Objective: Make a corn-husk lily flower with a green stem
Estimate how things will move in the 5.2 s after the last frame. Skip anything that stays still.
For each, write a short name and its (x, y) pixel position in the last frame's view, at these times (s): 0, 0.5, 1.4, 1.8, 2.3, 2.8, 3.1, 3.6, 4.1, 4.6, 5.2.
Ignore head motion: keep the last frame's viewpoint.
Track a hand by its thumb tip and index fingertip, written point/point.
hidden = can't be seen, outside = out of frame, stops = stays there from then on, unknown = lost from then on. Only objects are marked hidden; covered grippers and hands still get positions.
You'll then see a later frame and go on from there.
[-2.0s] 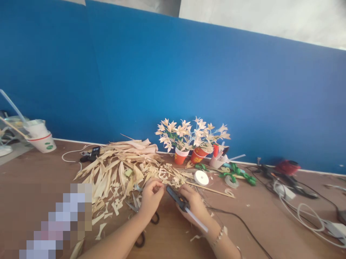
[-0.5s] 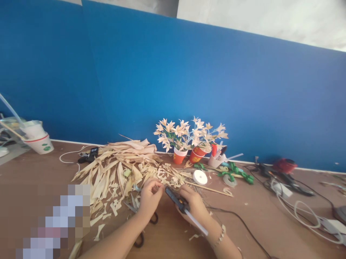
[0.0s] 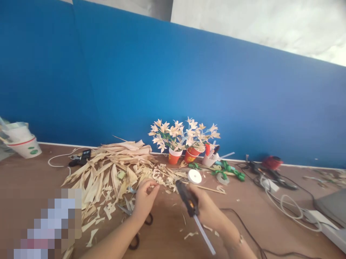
black hot glue gun: (187, 198) (216, 196) stops
right hand: (191, 204)/(189, 198) (222, 201)/(217, 193) (171, 191)/(168, 191) (164, 188)/(166, 191) (162, 189)/(163, 189) (165, 191)/(164, 193) (163, 191)/(165, 196) (167, 189)/(165, 190) stops

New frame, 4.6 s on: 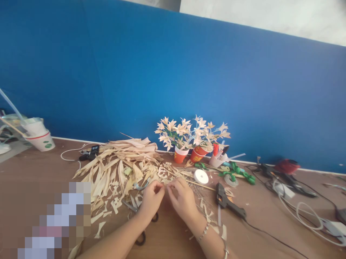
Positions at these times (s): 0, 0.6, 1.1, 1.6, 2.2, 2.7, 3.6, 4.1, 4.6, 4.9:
right hand: (171, 187)/(168, 189) (172, 187)/(169, 188) (172, 187)/(170, 188) (174, 185)/(173, 183) (173, 186)/(175, 190) (173, 189)/(174, 192) (173, 189)/(175, 191) (173, 191)/(171, 190) (170, 192)/(167, 192) (176, 188)/(173, 188)

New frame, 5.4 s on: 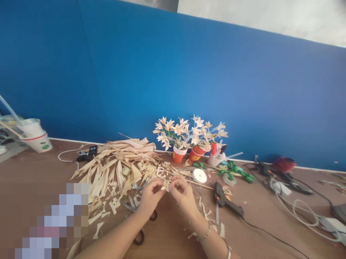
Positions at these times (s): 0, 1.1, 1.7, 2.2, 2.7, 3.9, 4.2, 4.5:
small corn-husk flower: (166, 186) (166, 187) (161, 180) (165, 184) (166, 185) (167, 192) (167, 190) (167, 188)
left hand: (165, 189)/(164, 188) (167, 189)/(164, 190) (162, 181)/(158, 183) (166, 186)/(163, 188) (167, 187)/(165, 188) (172, 196)/(166, 197) (171, 194)/(165, 195) (170, 191)/(165, 193)

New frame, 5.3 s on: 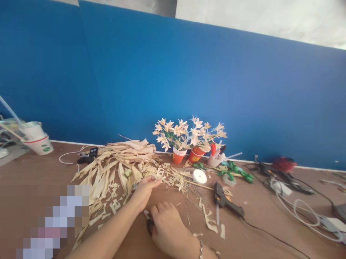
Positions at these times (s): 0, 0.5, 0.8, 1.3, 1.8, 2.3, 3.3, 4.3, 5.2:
black-handled scissors: (148, 219) (159, 216) (168, 201) (161, 198) (162, 197) (158, 217) stops
small corn-husk flower: (159, 177) (153, 172) (151, 171) (152, 173) (152, 173) (159, 177) hidden hidden hidden
left hand: (162, 180)/(159, 182) (155, 173)/(154, 174) (151, 170)/(149, 171) (153, 173)/(151, 174) (153, 173)/(151, 174) (157, 182)/(157, 184) (160, 186)/(162, 186) stops
right hand: (155, 226)/(152, 218) (166, 228)/(166, 222) (160, 206)/(165, 205) (157, 196)/(155, 201) (156, 198)/(159, 202) (161, 232)/(163, 213) (186, 181)/(183, 183) (196, 194)/(193, 193) (197, 185)/(191, 185)

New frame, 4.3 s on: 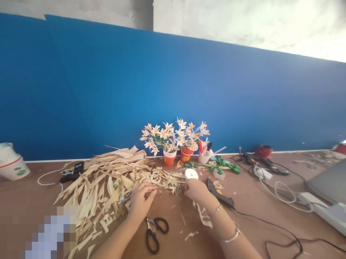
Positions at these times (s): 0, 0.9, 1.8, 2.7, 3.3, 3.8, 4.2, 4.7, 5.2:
small corn-husk flower: hidden hidden hidden (163, 187) (155, 186) (161, 195) (160, 192) (158, 190) (156, 192)
left hand: (154, 190)/(156, 190) (154, 190)/(156, 191) (154, 190)/(157, 191) (154, 194)/(159, 194) (155, 190)/(154, 191) (157, 200)/(158, 202) (159, 192)/(161, 194) (157, 189)/(157, 192) (151, 184)/(152, 184)
right hand: (190, 194)/(187, 193) (189, 184)/(184, 185) (180, 187)/(177, 187) (164, 191)/(165, 190) (169, 188)/(168, 189) (171, 189)/(166, 189) (166, 183)/(165, 185) (164, 189)/(163, 185) (170, 182)/(167, 181)

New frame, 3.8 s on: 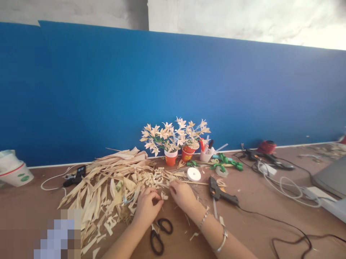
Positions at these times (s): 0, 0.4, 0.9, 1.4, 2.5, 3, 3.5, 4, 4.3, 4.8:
left hand: (160, 200)/(161, 202) (161, 192)/(164, 194) (160, 189)/(160, 192) (154, 185)/(154, 185) (157, 188)/(157, 188) (158, 189)/(157, 189) (158, 189)/(157, 190) (158, 190)/(157, 192) (156, 188)/(157, 190) (156, 187)/(157, 188)
right hand: (174, 189)/(169, 189) (168, 184)/(167, 186) (167, 189)/(166, 185) (173, 182)/(169, 181) (155, 202)/(163, 215) (156, 201)/(163, 214) (156, 200)/(162, 212) (156, 201)/(160, 213) (157, 195)/(158, 203) (162, 198)/(156, 190)

